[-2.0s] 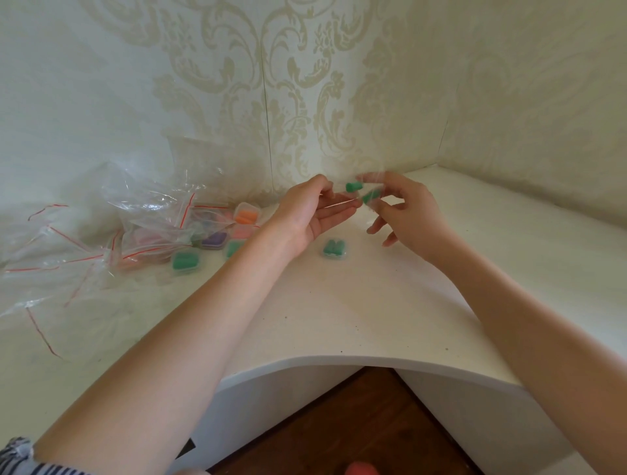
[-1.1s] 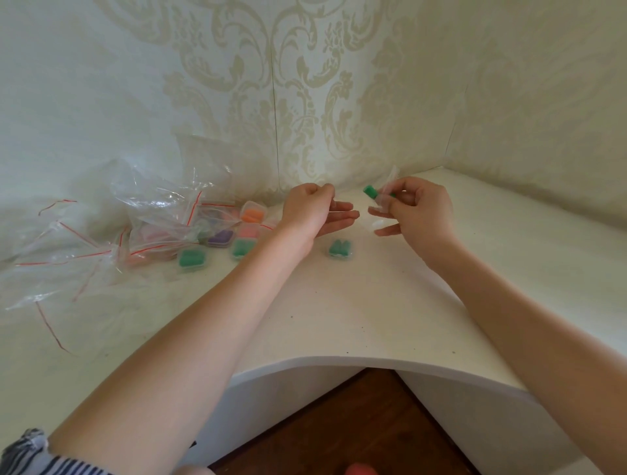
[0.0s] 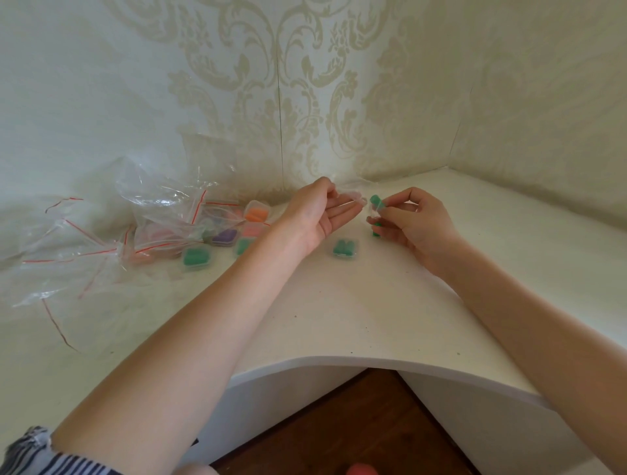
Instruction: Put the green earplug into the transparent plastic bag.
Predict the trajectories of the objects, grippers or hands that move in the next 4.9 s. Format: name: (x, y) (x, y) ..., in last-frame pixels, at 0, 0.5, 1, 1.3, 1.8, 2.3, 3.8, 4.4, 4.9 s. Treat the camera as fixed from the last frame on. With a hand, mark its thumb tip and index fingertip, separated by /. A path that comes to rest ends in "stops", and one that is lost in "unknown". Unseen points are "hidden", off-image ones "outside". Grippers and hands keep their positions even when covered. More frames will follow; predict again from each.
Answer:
green foam earplug: (376, 201) (395, 191) (380, 172) (346, 214) (346, 211) (346, 208) (346, 208) (377, 191) (373, 195)
green foam earplug: (377, 228) (388, 221) (371, 201) (336, 220) hidden hidden hidden (360, 212) (364, 208)
small clear plastic wrapper: (351, 189) (316, 195) (297, 196) stops
clear hinged earplug case: hidden (376, 223) (376, 213) (376, 207) (376, 195) (371, 191) (359, 182) (375, 192) (375, 193)
left hand: (335, 195)/(338, 189) (286, 171)/(275, 161) (355, 165)/(375, 184) (346, 196)/(364, 201) (347, 185)/(355, 204) (366, 187)/(364, 199) (348, 163)/(373, 189) (368, 181)/(379, 199) (374, 176)/(380, 196)
right hand: (376, 208)/(389, 207) (398, 201)/(404, 198) (381, 186)/(394, 184) (372, 201)/(358, 182) (372, 210)/(378, 188) (366, 203)/(370, 173) (351, 218)/(343, 198) (383, 179)/(380, 174) (381, 177)/(368, 185)

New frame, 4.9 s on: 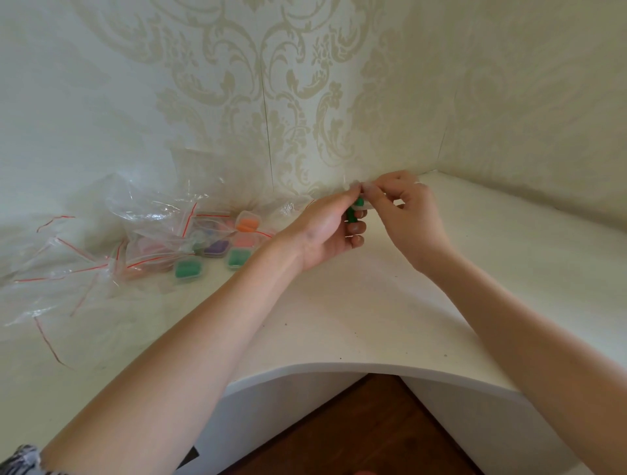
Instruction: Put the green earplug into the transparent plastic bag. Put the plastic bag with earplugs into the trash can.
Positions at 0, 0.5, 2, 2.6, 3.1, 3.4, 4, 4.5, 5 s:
green foam earplug: (360, 202) (334, 191) (343, 211) (347, 216) hidden hidden hidden hidden hidden
green foam earplug: (351, 214) (345, 204) (359, 204) (358, 215) hidden hidden hidden hidden hidden
small clear plastic wrapper: (289, 207) (289, 207) (289, 207) (289, 207) (289, 207) (289, 207) (289, 207) (278, 207) (268, 208)
clear hinged earplug case: (361, 200) (340, 190) (349, 211) (352, 217) (346, 214) (349, 212) (355, 233) hidden hidden
bunch of clear zip bags with red strips: (116, 242) (116, 242) (116, 242) (116, 242) (116, 242) (116, 242) (116, 242) (93, 266) (93, 269)
left hand: (360, 184)/(366, 202) (333, 183)/(359, 187) (348, 202)/(362, 206) (348, 210)/(370, 214) (349, 203)/(359, 206) (344, 196)/(362, 210) (319, 191)/(321, 186) (194, 238)/(183, 216) (176, 231)/(178, 231)
right hand: (366, 184)/(353, 192) (350, 215)/(345, 197) (367, 204)/(365, 194) (382, 205)/(368, 187) (386, 212)/(356, 205) (347, 213)/(348, 200) (360, 221)/(358, 221) (271, 231)/(263, 205) (278, 215)/(277, 219)

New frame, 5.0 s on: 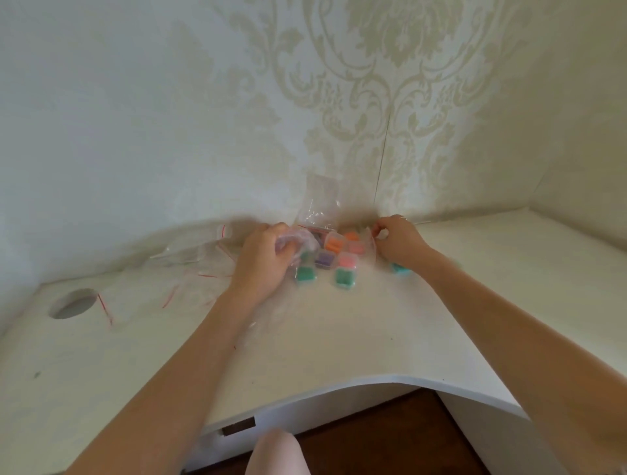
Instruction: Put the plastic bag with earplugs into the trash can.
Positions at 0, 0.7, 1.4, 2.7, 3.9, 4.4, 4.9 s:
bunch of clear zip bags with red strips: (245, 264) (234, 261) (215, 266) (201, 298) (207, 282) (218, 277) (290, 268)
pile of colorful earplug cases: (325, 256) (325, 256) (325, 256) (325, 256) (352, 251) (415, 248) (391, 247)
clear case with green earplugs: (401, 268) (401, 268) (401, 268) (401, 268) (401, 268) (455, 277) hidden
left hand: (298, 240)/(297, 240) (254, 231)/(265, 205) (240, 236)/(257, 225) (220, 261)/(227, 252) (204, 293)/(199, 288) (212, 292)/(213, 277) (275, 278)/(281, 273)
right hand: (375, 236)/(372, 239) (389, 230)/(380, 223) (327, 212)/(338, 203) (215, 260)/(207, 262) (276, 260)/(262, 249) (345, 247)/(334, 233) (427, 237)/(429, 236)

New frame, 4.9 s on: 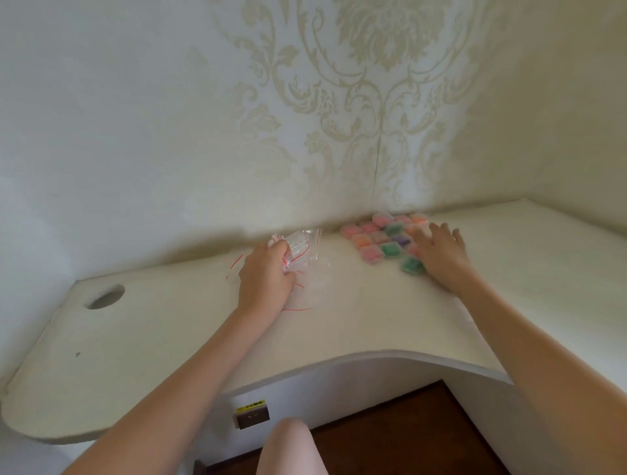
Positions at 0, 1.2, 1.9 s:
bunch of clear zip bags with red strips: (292, 259) (553, 251) outside
left hand: (280, 270)/(284, 264) (535, 211)/(593, 249) outside
right hand: (421, 228)/(424, 228) (563, 246)/(580, 230) outside

